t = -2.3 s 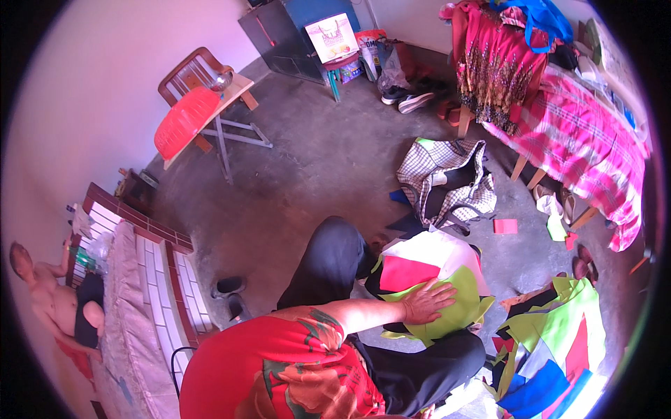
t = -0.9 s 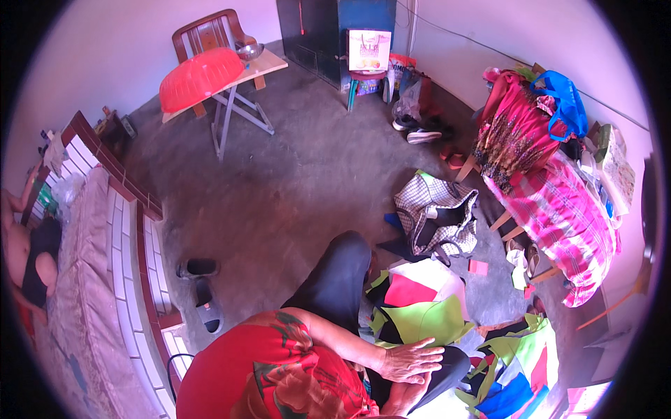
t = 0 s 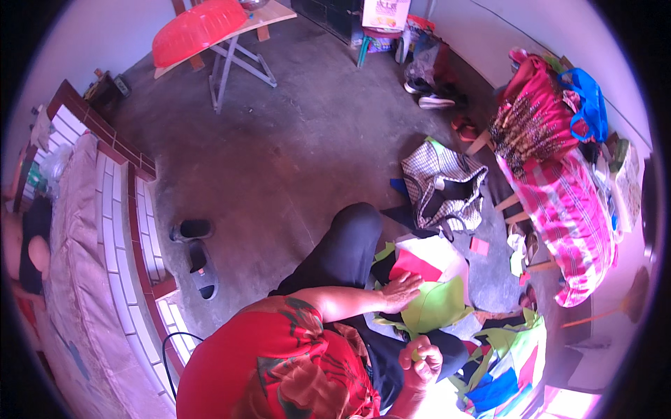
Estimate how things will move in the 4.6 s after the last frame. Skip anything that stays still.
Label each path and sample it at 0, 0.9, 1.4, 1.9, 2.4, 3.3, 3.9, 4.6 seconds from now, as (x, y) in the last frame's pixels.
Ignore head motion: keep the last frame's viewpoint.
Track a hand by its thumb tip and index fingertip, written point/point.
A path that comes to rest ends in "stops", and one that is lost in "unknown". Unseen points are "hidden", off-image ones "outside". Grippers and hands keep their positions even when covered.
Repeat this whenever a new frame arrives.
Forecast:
right hand: (419, 367)/(419, 350) (419, 365)/(412, 355) (398, 363)/(389, 347) (398, 303)/(405, 294) (391, 312)/(397, 300) (391, 326)/(405, 301) (434, 347)/(447, 309) (432, 355)/(451, 312)

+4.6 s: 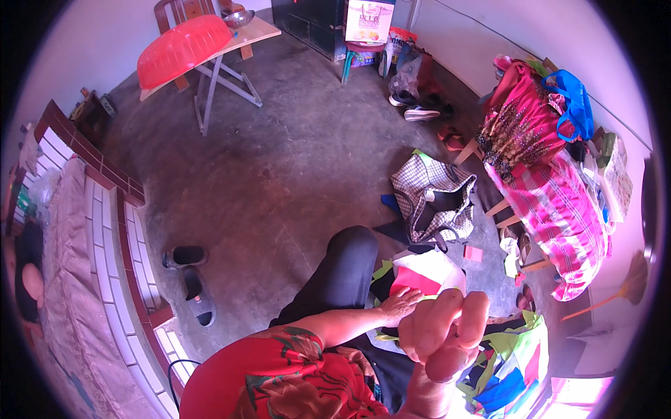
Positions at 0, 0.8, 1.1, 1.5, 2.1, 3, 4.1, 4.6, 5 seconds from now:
dark blue square fabric piece: (501, 393) (501, 393) (501, 393) (501, 393) (501, 393) (501, 393) (498, 400) (486, 355) (413, 318)
left hand: (407, 314)/(416, 302) (407, 317)/(419, 304) (406, 314)/(417, 304) (406, 320)/(418, 305) (402, 320)/(416, 304) (398, 314)/(413, 299) (403, 319)/(415, 301) (427, 317)/(430, 305) (417, 306)/(412, 313)
right hand: (449, 377)/(463, 337) (436, 410)/(450, 374) (456, 416)/(448, 388) outside (454, 354)/(448, 354) (494, 402)/(497, 401) (512, 384)/(512, 385) (499, 361)/(498, 360) (425, 319)/(424, 320)

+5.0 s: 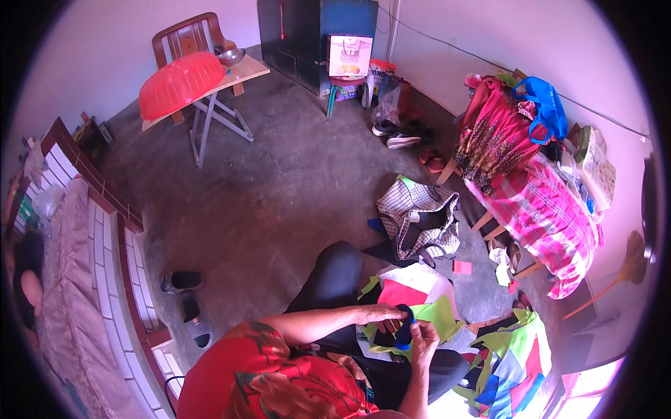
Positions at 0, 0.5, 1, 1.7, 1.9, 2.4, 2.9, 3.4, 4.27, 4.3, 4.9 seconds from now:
dark blue square fabric piece: (404, 327) (400, 319) (392, 316) (448, 282) (424, 279) (413, 280) (419, 282) stops
left hand: (405, 314)/(403, 323) (401, 306)/(405, 322) (393, 310)/(396, 312) (448, 276)/(456, 269) (416, 272)/(422, 264) (396, 273)/(404, 257) (392, 297)/(404, 289) (390, 299)/(402, 290) (396, 305)/(407, 294) stops
right hand: (413, 325)/(414, 325) (394, 331)/(397, 329) (395, 331)/(396, 330) (456, 333)/(448, 333) (455, 334)/(447, 334) (451, 333)/(443, 333) (451, 334)/(444, 333) (442, 374)/(459, 366) (458, 380)/(463, 381) (459, 380)/(464, 381) (513, 358)/(527, 349)

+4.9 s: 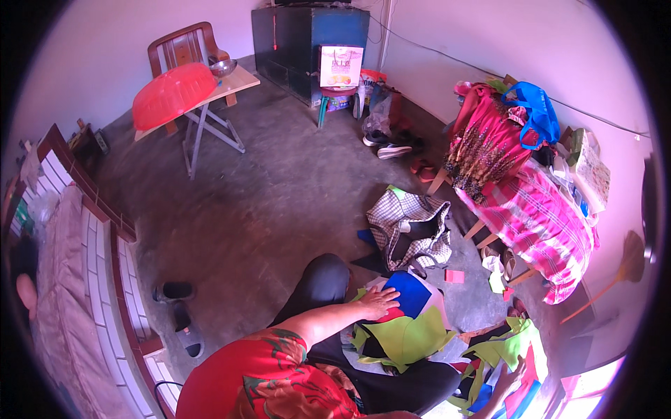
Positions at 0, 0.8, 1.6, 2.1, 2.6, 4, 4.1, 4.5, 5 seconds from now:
gray fabric piece: (500, 373) (498, 373) (506, 380) (508, 374) (419, 352) (399, 341) stops
lime green fabric piece: (516, 348) (515, 348) (516, 352) (518, 347) (428, 325) hidden hidden hidden hidden
left hand: (386, 315)/(397, 304) (386, 315)/(397, 305) (387, 318)/(401, 305) (392, 316)/(401, 305) (399, 347)/(411, 331) (400, 331)/(405, 320) (397, 332)/(404, 320) (394, 334)/(404, 321) (396, 333)/(402, 327)
right hand: (507, 366)/(521, 356) (505, 367)/(512, 363) (513, 377)/(518, 375) (524, 378)/(526, 378) (441, 346)/(438, 344) (418, 341)/(413, 336) stops

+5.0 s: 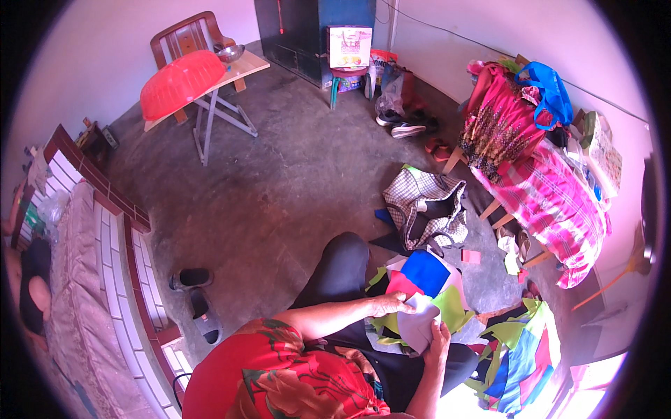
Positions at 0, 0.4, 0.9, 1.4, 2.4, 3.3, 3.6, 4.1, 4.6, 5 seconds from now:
gray fabric piece: (417, 322) (413, 319) (416, 280) (485, 283) (451, 261) (457, 307) stops
lime green fabric piece: hidden hidden (427, 260) (492, 261) (449, 280) stops
left hand: (416, 313)/(421, 307) (415, 302)/(420, 302) (409, 277)/(413, 268) (471, 271)/(474, 269) (444, 253)/(444, 249) (435, 301)/(435, 289) (419, 300)/(426, 287) (396, 305)/(403, 301) (393, 304)/(400, 300) (402, 310)/(409, 307)
right hand: (437, 320)/(432, 318) (425, 326)/(428, 318) (414, 327)/(413, 328) (404, 329)/(406, 328) (397, 334)/(403, 328) (396, 333)/(401, 329) (396, 333)/(401, 328) (420, 332)/(425, 324) (530, 373)/(545, 379) (535, 380)/(543, 385)

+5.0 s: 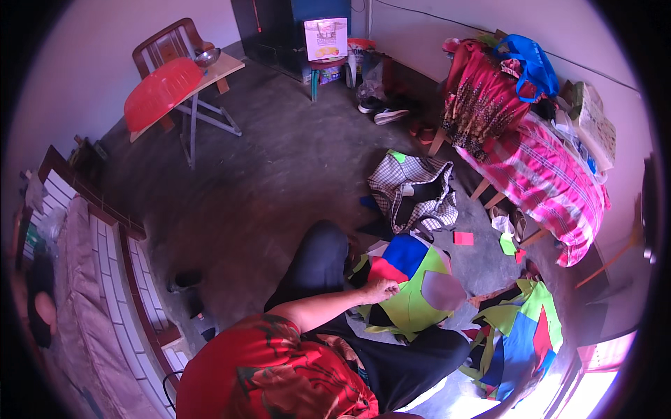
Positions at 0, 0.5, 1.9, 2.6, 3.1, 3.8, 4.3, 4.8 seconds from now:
red fabric piece: (538, 361) (537, 362) (414, 315) (446, 318) (443, 313) (411, 295) (439, 302) (426, 306)
bright blue fabric piece: (547, 362) (547, 356) (413, 293) (384, 275) (389, 277) (387, 268) stops
left hand: (389, 295)/(396, 291) (388, 292)/(395, 290) (405, 299)/(410, 298) (379, 273)/(382, 258) (390, 274)/(393, 257) (399, 292)/(403, 285) (431, 302)/(437, 297) (408, 302)/(411, 288)
right hand: (536, 362)/(546, 366) (539, 356)/(545, 359) (429, 314)/(423, 308) (452, 324)/(451, 316) (449, 319)/(444, 310) (417, 314)/(423, 308) (373, 330)/(375, 329) (375, 328)/(378, 326)

